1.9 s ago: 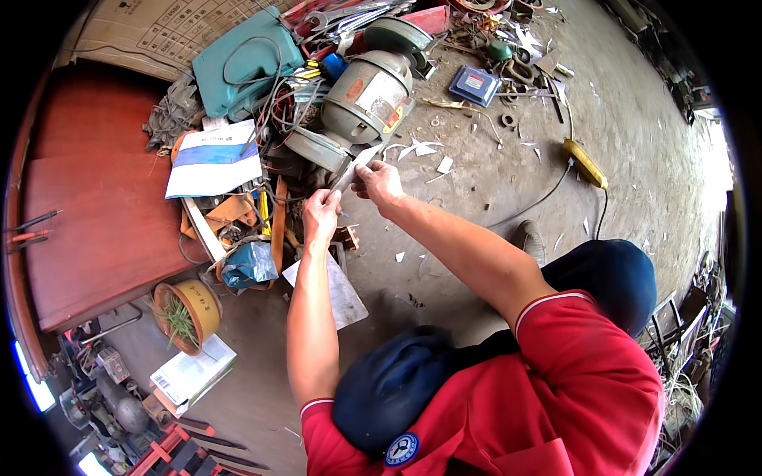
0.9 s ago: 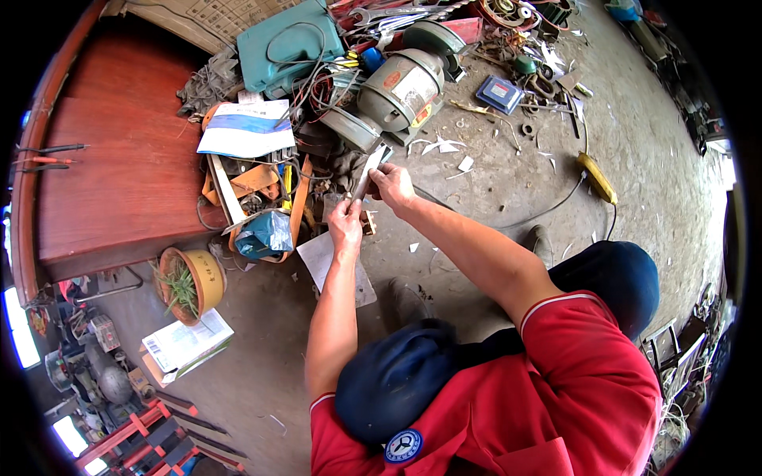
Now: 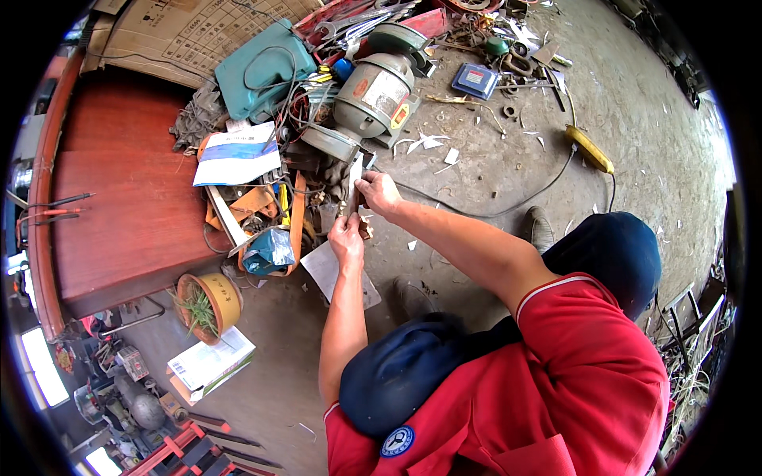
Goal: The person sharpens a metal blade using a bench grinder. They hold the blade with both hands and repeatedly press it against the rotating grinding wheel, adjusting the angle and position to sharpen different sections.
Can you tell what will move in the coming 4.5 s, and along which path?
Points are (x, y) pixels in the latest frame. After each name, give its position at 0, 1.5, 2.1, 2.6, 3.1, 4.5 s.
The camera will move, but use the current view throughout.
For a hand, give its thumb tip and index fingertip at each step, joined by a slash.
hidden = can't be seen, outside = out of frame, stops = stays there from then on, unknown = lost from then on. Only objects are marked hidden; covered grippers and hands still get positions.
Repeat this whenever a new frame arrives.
flat metal knife blade: (354, 183) (359, 164) (362, 159) (363, 159) (356, 168) (353, 185)
left hand: (355, 213)/(359, 216) (349, 190)/(351, 196) (353, 180)/(354, 187) (353, 179)/(354, 185) (346, 191)/(348, 197) (352, 212)/(358, 216)
right hand: (356, 182)/(356, 188) (362, 162)/(359, 169) (367, 154)/(365, 161) (368, 153)/(367, 159) (360, 165)/(359, 173) (356, 182)/(357, 189)

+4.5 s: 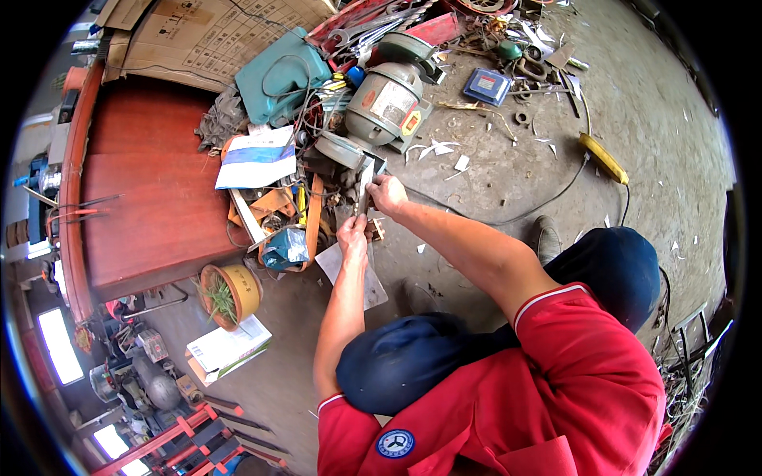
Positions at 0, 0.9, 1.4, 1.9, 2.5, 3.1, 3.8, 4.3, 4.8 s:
flat metal knife blade: (364, 189) (366, 187) (373, 176) (375, 165) (376, 166) (368, 181) (364, 189) (365, 203) (357, 217)
left hand: (363, 215)/(369, 219) (367, 213)/(373, 220) (370, 201)/(373, 209) (365, 187)/(367, 193) (365, 187)/(366, 194) (358, 202)/(361, 208) (362, 214)/(367, 218) (361, 235)/(356, 230) (351, 252)/(343, 241)
right hand: (368, 186)/(368, 192) (370, 185)/(371, 190) (377, 172)/(376, 179) (380, 162)/(379, 166) (380, 165)/(380, 169) (371, 177)/(371, 183) (367, 187)/(367, 194) (365, 213)/(363, 207) (351, 230)/(351, 225)

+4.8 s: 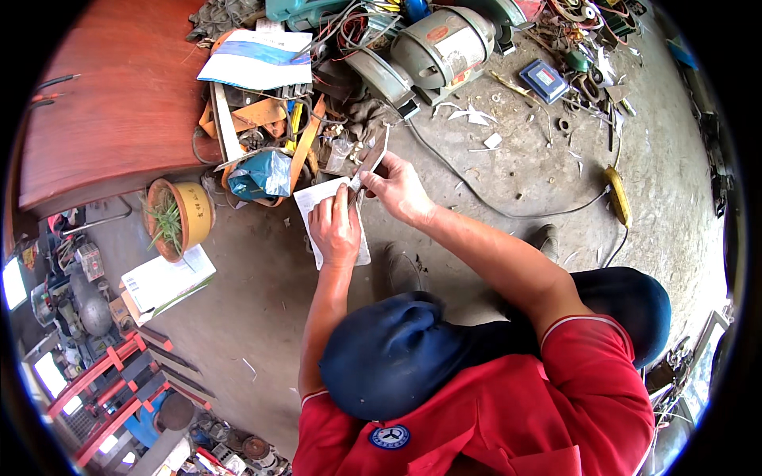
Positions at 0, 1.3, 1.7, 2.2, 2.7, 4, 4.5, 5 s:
flat metal knife blade: (370, 161) (384, 138) (388, 129) (387, 129) (384, 134) (390, 129) (383, 134) (383, 133)
left hand: (349, 200)/(344, 184) (373, 163)/(370, 170) (376, 154)/(371, 163) (373, 154)/(370, 162) (369, 161)/(365, 172) (377, 153)/(376, 162) (368, 162)/(368, 169) (369, 161)/(370, 171)
right hand: (361, 174)/(360, 168) (390, 132)/(384, 138) (393, 125)/(388, 131) (391, 124)/(386, 133) (385, 129)/(381, 138) (392, 123)/(389, 133) (383, 130)/(381, 138) (383, 131)/(381, 138)

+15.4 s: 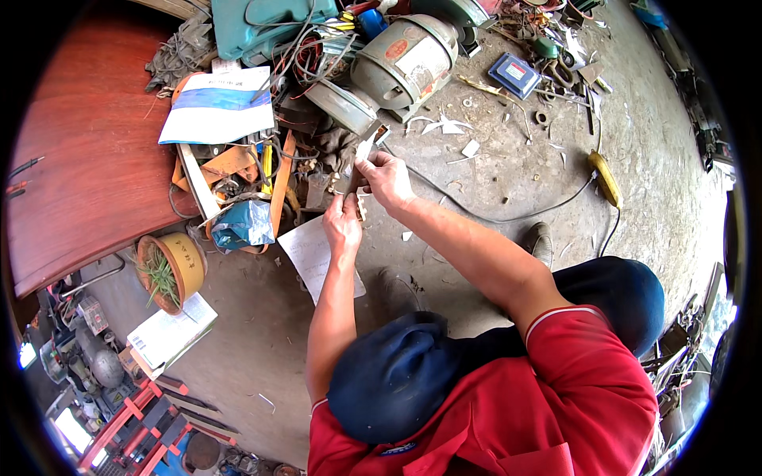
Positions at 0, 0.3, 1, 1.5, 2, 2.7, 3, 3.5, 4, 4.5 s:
flat metal knife blade: (360, 164) (363, 160) (367, 154) (370, 150) (371, 148) (368, 149) (368, 147) (370, 144) (376, 138) (378, 135)
left hand: (350, 192)/(355, 205) (353, 189)/(355, 202) (358, 185)/(359, 197) (359, 182)/(359, 193) (357, 178)/(357, 189) (351, 174)/(349, 181) (352, 172)/(348, 179) (355, 167)/(350, 175) (357, 162)/(351, 168) (360, 158)/(352, 163)
right hand: (357, 159)/(359, 169) (361, 156)/(363, 165) (365, 150)/(368, 160) (368, 148)/(370, 156) (372, 145)/(374, 153) (372, 142)/(372, 150) (374, 140)/(373, 148) (378, 135)/(377, 145) (382, 132)/(381, 140) (386, 127)/(385, 135)

